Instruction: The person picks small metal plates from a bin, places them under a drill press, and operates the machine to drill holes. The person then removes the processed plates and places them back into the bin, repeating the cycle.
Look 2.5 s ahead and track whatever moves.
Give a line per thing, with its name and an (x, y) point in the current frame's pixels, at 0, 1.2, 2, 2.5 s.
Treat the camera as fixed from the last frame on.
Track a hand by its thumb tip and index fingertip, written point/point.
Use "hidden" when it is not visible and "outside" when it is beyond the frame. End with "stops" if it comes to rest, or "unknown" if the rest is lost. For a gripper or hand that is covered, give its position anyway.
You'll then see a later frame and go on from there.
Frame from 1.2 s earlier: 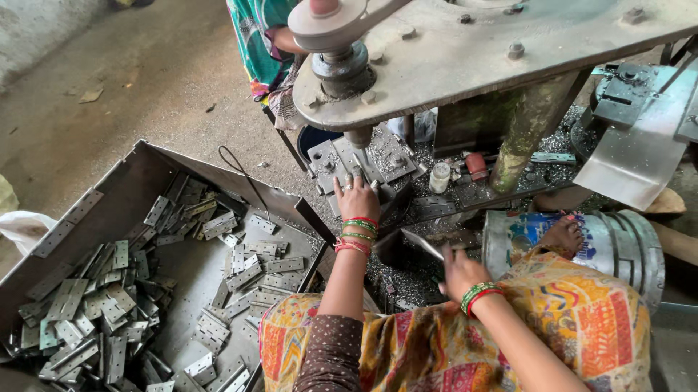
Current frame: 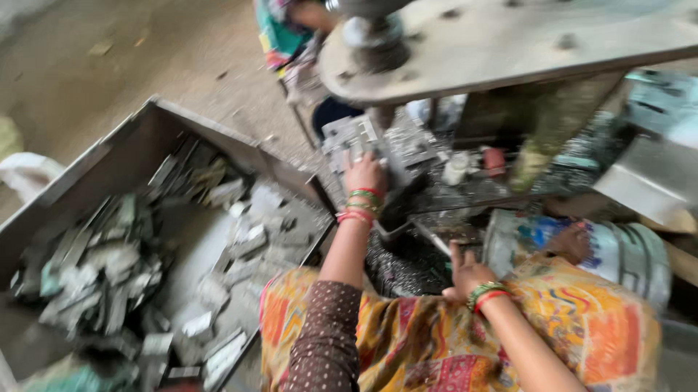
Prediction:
metal hinge plate: hidden (285, 268) (365, 186) (377, 169)
metal drill press lever handle: (434, 241) (443, 220) (431, 231) (431, 229)
left hand: (382, 169)/(382, 166) (279, 268)/(275, 262) (395, 207)/(375, 186) (389, 185)/(380, 177)
right hand: (446, 293)/(458, 240) (460, 245)/(465, 226) (445, 260)/(446, 228) (447, 264)/(448, 230)

